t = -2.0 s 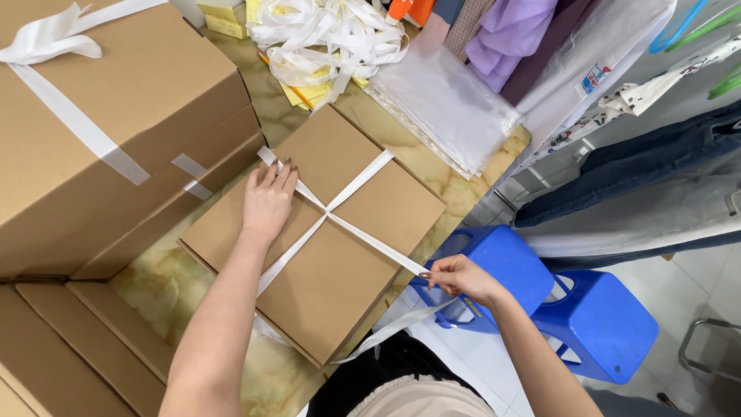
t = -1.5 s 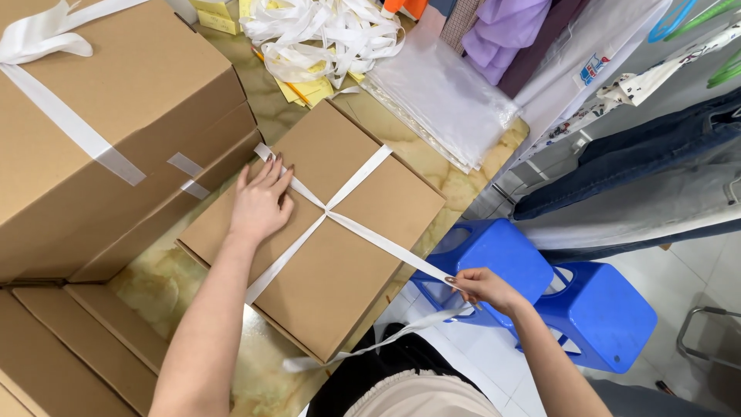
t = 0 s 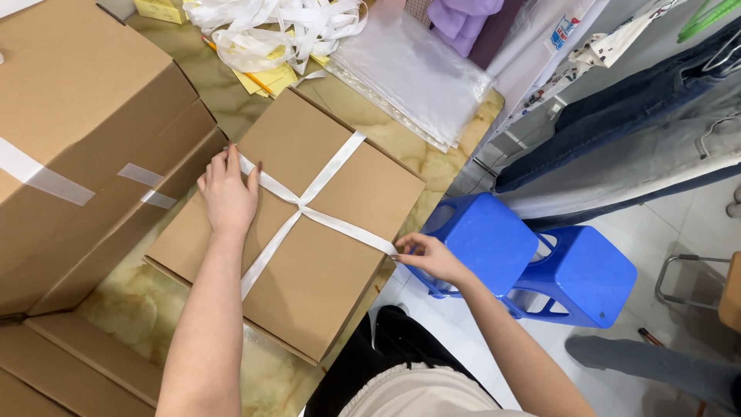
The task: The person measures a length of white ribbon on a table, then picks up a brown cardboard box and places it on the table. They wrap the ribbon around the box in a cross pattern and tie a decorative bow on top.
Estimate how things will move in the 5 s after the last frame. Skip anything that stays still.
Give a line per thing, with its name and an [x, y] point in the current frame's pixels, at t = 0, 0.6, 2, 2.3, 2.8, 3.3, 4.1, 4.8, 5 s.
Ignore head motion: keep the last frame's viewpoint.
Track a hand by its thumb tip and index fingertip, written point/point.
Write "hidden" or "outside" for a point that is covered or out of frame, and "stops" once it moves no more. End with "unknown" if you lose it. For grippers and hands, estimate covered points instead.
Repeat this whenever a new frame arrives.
flat brown cardboard box: [288, 222] [288, 222] [340, 248] [342, 248] [324, 233] [302, 223] [281, 192] [239, 151] [226, 145]
long white ribbon: [301, 207] [303, 208] [328, 219] [313, 207] [283, 186] [284, 175] [290, 163] [266, 130] [283, 117]
left hand: [259, 167]/[232, 146] [257, 165]/[230, 146] [291, 188]/[273, 182] [286, 182]/[265, 177] [261, 174]/[242, 170] [164, 167]/[161, 162] [237, 346]/[123, 313] [225, 296]/[132, 290] [229, 287]/[124, 282]
right hand: [398, 261]/[396, 246] [393, 269]/[394, 273] [431, 275]/[434, 283] [422, 264]/[424, 271] [390, 240]/[394, 249] [371, 219]/[377, 232] [337, 199]/[346, 217] [312, 214]/[313, 218] [314, 225]/[313, 221]

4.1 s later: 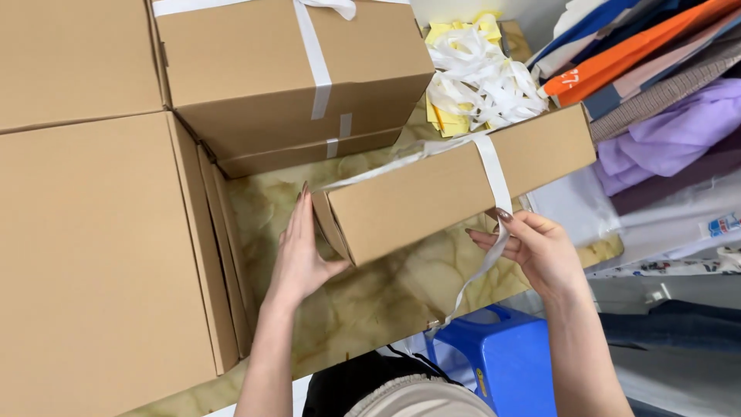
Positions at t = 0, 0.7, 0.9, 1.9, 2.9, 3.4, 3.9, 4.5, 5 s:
flat brown cardboard box: [454, 185] [426, 145] [427, 135] [441, 169] [467, 105] [399, 135] [390, 199] [395, 230] [396, 228]
long white ribbon: [491, 168] [480, 140] [485, 141] [535, 220] [556, 175] [454, 173] [448, 220] [441, 230] [444, 230]
left hand: [347, 268]/[307, 191] [360, 229]/[312, 182] [372, 224]/[321, 173] [431, 293]/[371, 296] [397, 323]/[338, 243] [350, 296]/[308, 253] [351, 281]/[328, 269] [356, 255]/[334, 262] [361, 259]/[357, 261]
right hand: [504, 212]/[503, 228] [466, 214]/[463, 218] [450, 225]/[447, 223] [495, 294]/[477, 281] [457, 213]/[454, 189] [482, 266]/[501, 277] [490, 325]/[485, 335] [487, 324]/[508, 340] [472, 312]/[494, 325]

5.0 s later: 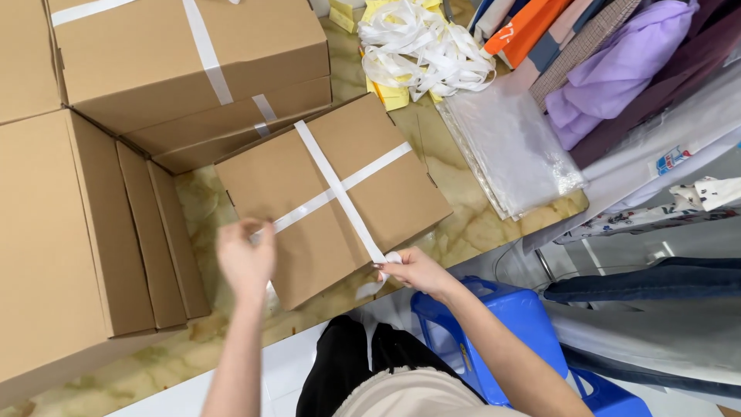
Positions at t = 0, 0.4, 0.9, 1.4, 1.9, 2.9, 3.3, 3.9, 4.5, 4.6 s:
long white ribbon: [338, 190] [335, 193] [329, 198] [325, 200] [321, 198] [326, 186] [326, 190] [325, 188] [318, 185] [316, 183]
left hand: [266, 226]/[263, 229] [381, 254]/[380, 255] [364, 251]/[369, 261] [363, 255]/[368, 265] [361, 257]/[368, 263] [362, 242]/[363, 262] [365, 256]/[361, 273] [367, 258]/[361, 274] [305, 184]/[319, 190] [299, 168]/[315, 174]
right hand: [375, 267]/[394, 277] [371, 278]/[386, 287] [406, 249]/[407, 273] [391, 196]/[389, 207] [359, 163]/[358, 167] [338, 158]/[329, 148] [330, 160]/[322, 152] [326, 158]/[317, 150] [331, 158]/[325, 149] [331, 172]/[321, 167]

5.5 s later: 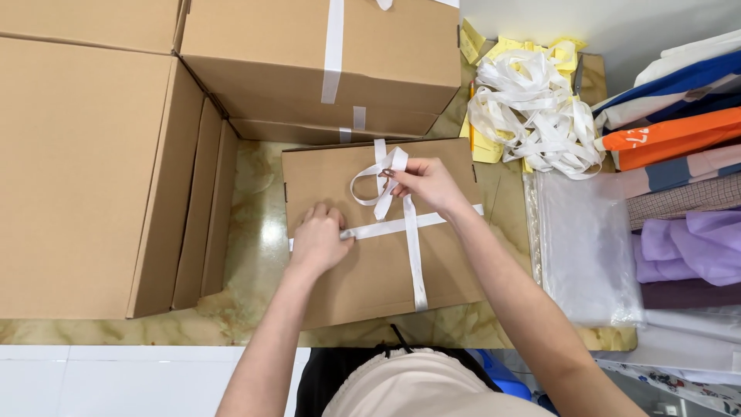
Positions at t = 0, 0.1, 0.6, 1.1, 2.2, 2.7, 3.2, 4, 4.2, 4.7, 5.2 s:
long white ribbon: [384, 220] [383, 221] [383, 220] [380, 222] [371, 231] [371, 233] [370, 240] [370, 268] [378, 274] [376, 267] [375, 254]
left hand: [351, 240]/[338, 228] [350, 242]/[340, 232] [351, 243]/[344, 226] [351, 242]/[343, 237] [347, 242]/[342, 213] [377, 250]/[377, 256] [384, 308]/[386, 320] outside outside outside outside
right hand: [388, 174]/[386, 172] [386, 176]/[383, 173] [378, 180]/[375, 173] [373, 186]/[370, 181] [363, 235]/[360, 228] [363, 237]/[359, 227] [374, 235]/[369, 226] [393, 307]/[392, 315] [384, 334]/[376, 342] [380, 334]/[380, 333] [419, 240]/[431, 239]

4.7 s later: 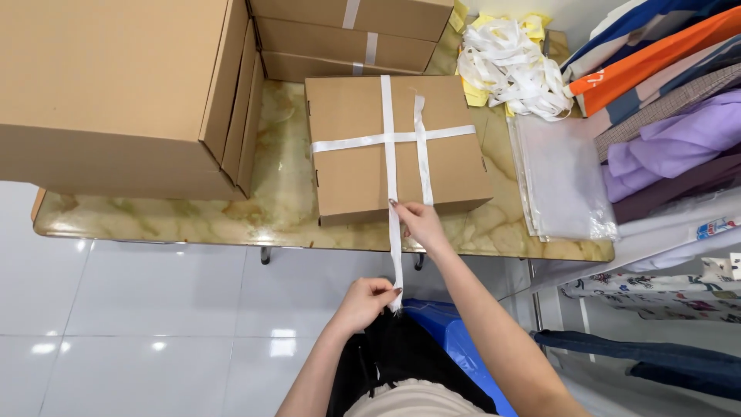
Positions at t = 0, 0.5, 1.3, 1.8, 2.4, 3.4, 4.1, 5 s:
long white ribbon: [389, 138] [387, 139] [396, 128] [402, 131] [401, 119] [393, 130] [392, 130] [394, 121]
left hand: [396, 295]/[394, 302] [387, 289]/[383, 302] [397, 146]/[390, 146] [401, 140]/[395, 131] [403, 122]/[400, 120] [393, 119]/[400, 117] [408, 100]/[398, 112] [412, 92]/[411, 94]
right hand: [392, 207]/[392, 212] [422, 134]/[431, 138] [441, 158]/[438, 156] [443, 160]/[442, 156] [426, 157]/[425, 155] [424, 154]/[422, 158] [413, 140]/[410, 143] [427, 108]/[429, 104]

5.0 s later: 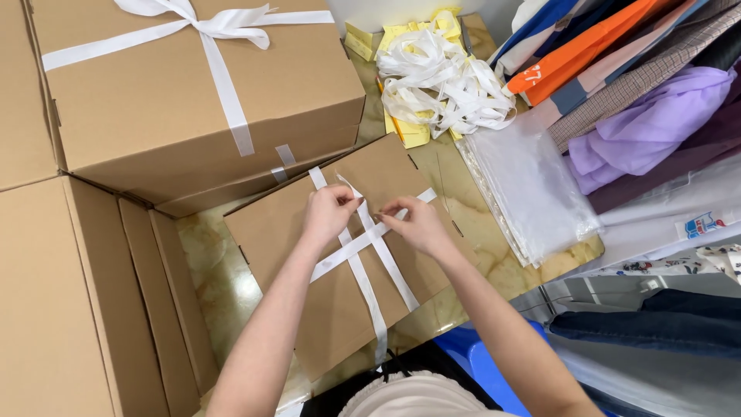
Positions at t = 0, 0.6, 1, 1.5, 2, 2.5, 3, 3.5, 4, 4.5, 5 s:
left hand: [358, 203]/[357, 206] [343, 215]/[332, 193] [339, 224]/[325, 196] [340, 225]/[328, 198] [342, 225]/[328, 197] [328, 248]/[328, 222] [367, 298]/[377, 285] [380, 305]/[384, 299] [383, 310]/[387, 304] [379, 316]/[389, 309] [383, 307]/[387, 305]
right hand: [382, 220]/[382, 212] [363, 209]/[358, 208] [352, 189]/[349, 188] [341, 175]/[341, 174] [335, 163]/[336, 165] [335, 162]/[336, 162] [337, 169]/[338, 170] [338, 164]/[339, 165] [329, 165]/[339, 172] [327, 167]/[338, 174] [326, 171]/[334, 177]

